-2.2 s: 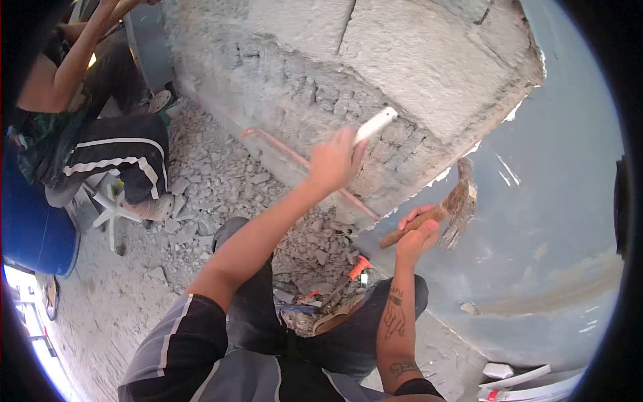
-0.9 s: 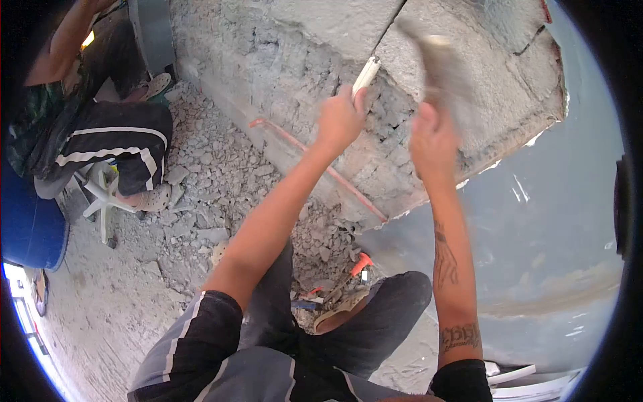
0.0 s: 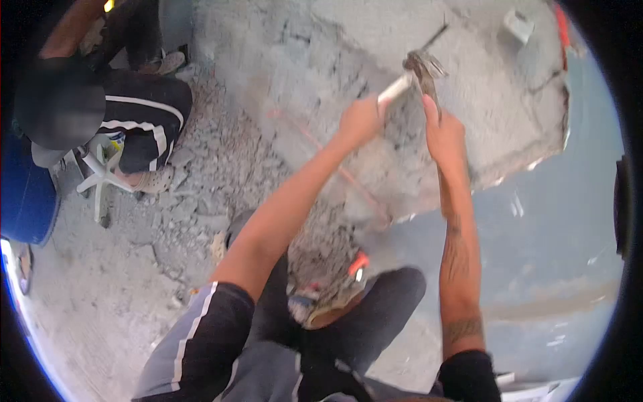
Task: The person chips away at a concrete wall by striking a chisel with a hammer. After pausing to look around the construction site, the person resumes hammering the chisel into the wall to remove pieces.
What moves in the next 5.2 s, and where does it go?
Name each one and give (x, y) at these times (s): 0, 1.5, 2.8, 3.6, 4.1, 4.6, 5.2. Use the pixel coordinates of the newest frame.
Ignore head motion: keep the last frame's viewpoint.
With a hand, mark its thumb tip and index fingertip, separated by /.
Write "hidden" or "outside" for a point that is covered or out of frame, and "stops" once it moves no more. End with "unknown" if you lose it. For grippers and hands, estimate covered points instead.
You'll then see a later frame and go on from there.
chisel with white handle: (395, 90) (409, 101) (434, 135) (461, 173) (467, 184) (472, 185) (470, 177)
claw hammer with wooden handle: (428, 90) (492, 130) (449, 231) (465, 214) (480, 226) (478, 234) (499, 281)
left hand: (390, 104)/(376, 108) (406, 108)/(394, 119) (429, 141)/(409, 142) (453, 184)/(439, 177) (459, 195)/(442, 188) (462, 198)/(446, 191) (460, 190)/(444, 184)
right hand: (428, 96)/(431, 114) (477, 143)/(474, 139) (452, 237)/(429, 228) (446, 225)/(456, 224) (475, 226)/(462, 233) (473, 236)/(458, 242) (490, 289)/(485, 257)

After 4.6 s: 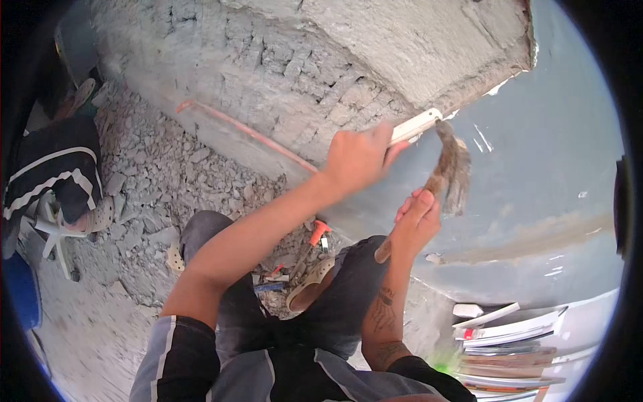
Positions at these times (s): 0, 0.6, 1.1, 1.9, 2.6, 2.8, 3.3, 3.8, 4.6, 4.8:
chisel with white handle: (415, 127) (410, 117) (404, 109) (413, 112) (405, 107) (404, 105) (401, 104) (404, 106) (395, 103) (395, 104)
claw hammer with wooden handle: (436, 186) (474, 250) (459, 220) (441, 213) (435, 177) (448, 174) (443, 186) (465, 217) (485, 246) (425, 164)
left hand: (405, 146)/(382, 140) (400, 135)/(378, 132) (397, 127)/(374, 127) (399, 131)/(379, 126) (394, 125)/(373, 123) (392, 120)/(371, 119) (392, 122)/(370, 124) stops
right hand: (429, 192)/(413, 199) (461, 264)/(449, 218) (428, 189)/(418, 188) (443, 221)/(413, 212) (432, 201)/(411, 182) (447, 172)/(420, 176) (449, 189)/(416, 193) (463, 231)/(436, 196) (470, 220)/(439, 193) (421, 168)/(413, 173)

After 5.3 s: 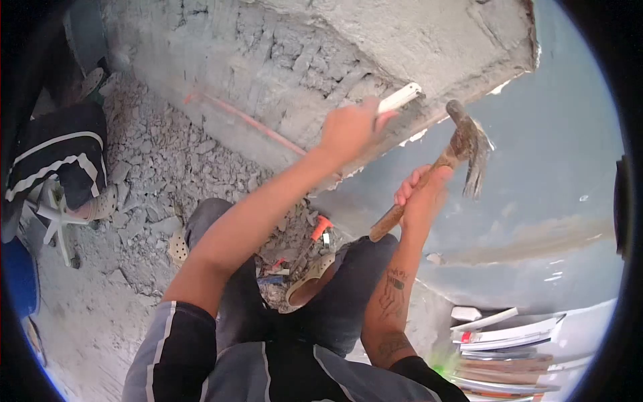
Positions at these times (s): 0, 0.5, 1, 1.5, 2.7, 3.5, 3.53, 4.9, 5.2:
chisel with white handle: (399, 98) (430, 122) (415, 102) (430, 115) (419, 108) (421, 109) (421, 110) (418, 112) (409, 111)
claw hammer with wooden handle: (442, 167) (459, 218) (430, 158) (457, 174) (459, 180) (468, 193) (454, 171) (496, 210) (444, 181)
left hand: (389, 107)/(368, 105) (414, 145)/(398, 130) (406, 124)/(389, 117) (415, 138)/(399, 127) (408, 129)/(390, 122) (409, 128)/(391, 122) (410, 128)/(392, 122) (407, 132)/(389, 128) (392, 129)/(378, 120)
right hand: (450, 166)/(416, 177) (464, 229)/(434, 209) (435, 163)/(426, 170) (463, 185)/(436, 188) (445, 183)/(437, 178) (466, 188)/(437, 177) (460, 178)/(433, 174) (503, 215)/(463, 187) (453, 178)/(420, 181)

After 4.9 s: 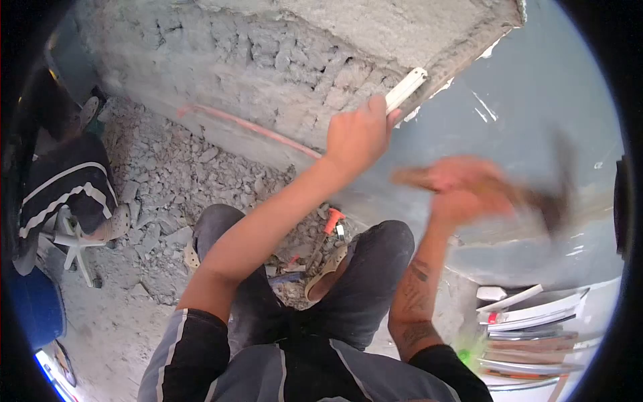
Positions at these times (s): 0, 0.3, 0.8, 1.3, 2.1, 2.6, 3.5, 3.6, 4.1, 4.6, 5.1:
chisel with white handle: (405, 89) (398, 90) (395, 125) (389, 83) (383, 73) (376, 66) (370, 68) (370, 69) (369, 95) (381, 75) (378, 70)
claw hammer with wooden handle: (502, 192) (445, 162) (430, 178) (438, 176) (477, 207) (418, 120) (431, 141) (466, 166) (425, 170) (423, 194) (429, 138)
left hand: (397, 113)/(376, 111) (383, 112)/(366, 104) (380, 145)/(375, 129) (375, 102)/(368, 83) (372, 96)/(356, 81) (368, 91)/(350, 85) (365, 93)/(344, 90) (365, 93)/(343, 90) (371, 117)/(349, 116) (370, 100)/(349, 92) (370, 90)/(350, 86)
right hand: (510, 198)/(462, 168) (453, 158)/(419, 165) (444, 188)/(407, 175) (446, 178)/(424, 162) (469, 190)/(445, 160) (422, 117)/(398, 128) (433, 131)/(406, 150) (471, 154)/(431, 155) (437, 161)/(411, 171) (433, 196)/(404, 188) (416, 129)/(397, 139)

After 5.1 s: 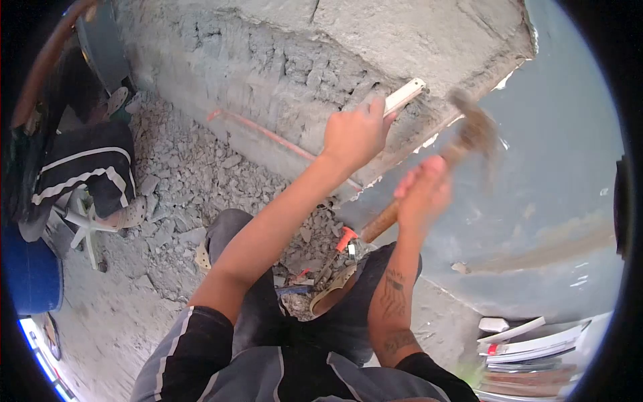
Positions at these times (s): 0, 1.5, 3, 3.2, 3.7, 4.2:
chisel with white handle: (403, 96) (405, 100) (390, 92) (400, 94) (414, 111) (399, 90)
claw hammer with wooden handle: (444, 163) (496, 242) (455, 191) (429, 168) (427, 165) (457, 187)
left hand: (394, 115)/(376, 109) (396, 120)/(377, 117) (381, 117)/(365, 109) (387, 118)/(369, 113) (396, 130)/(378, 123) (389, 115)/(368, 113)
right hand: (433, 153)/(416, 162) (503, 249)/(478, 202) (468, 203)/(432, 179) (443, 170)/(410, 170) (445, 174)/(414, 165) (477, 208)/(436, 178)

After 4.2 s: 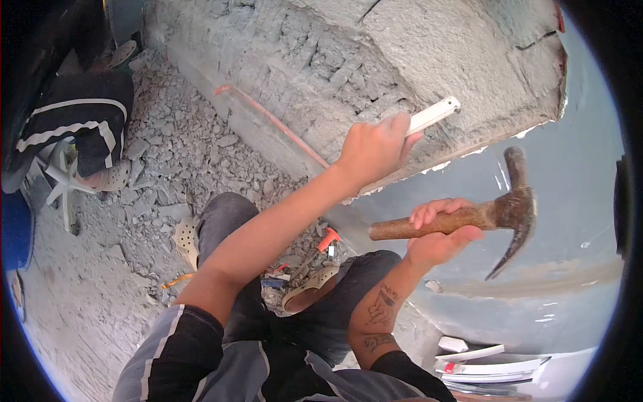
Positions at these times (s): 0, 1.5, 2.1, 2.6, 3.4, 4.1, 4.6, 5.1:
chisel with white handle: (433, 115) (431, 114) (429, 110) (427, 107) (431, 118) (420, 110) (408, 107) (425, 117)
claw hammer with wooden handle: (470, 217) (510, 251) (501, 225) (506, 249) (456, 190) (521, 205) (477, 179) (520, 238)
left hand: (417, 135)/(398, 128) (413, 132)/(400, 126) (415, 127)/(400, 127) (414, 124)/(398, 128) (421, 138)/(403, 136) (413, 124)/(395, 132) (402, 119)/(385, 128) (416, 133)/(398, 136)
right hand: (486, 238)/(450, 204) (515, 279)/(491, 225) (495, 208)/(465, 192) (506, 297)/(501, 225) (469, 190)/(435, 201) (546, 211)/(505, 192) (491, 173)/(457, 183) (538, 273)/(506, 217)

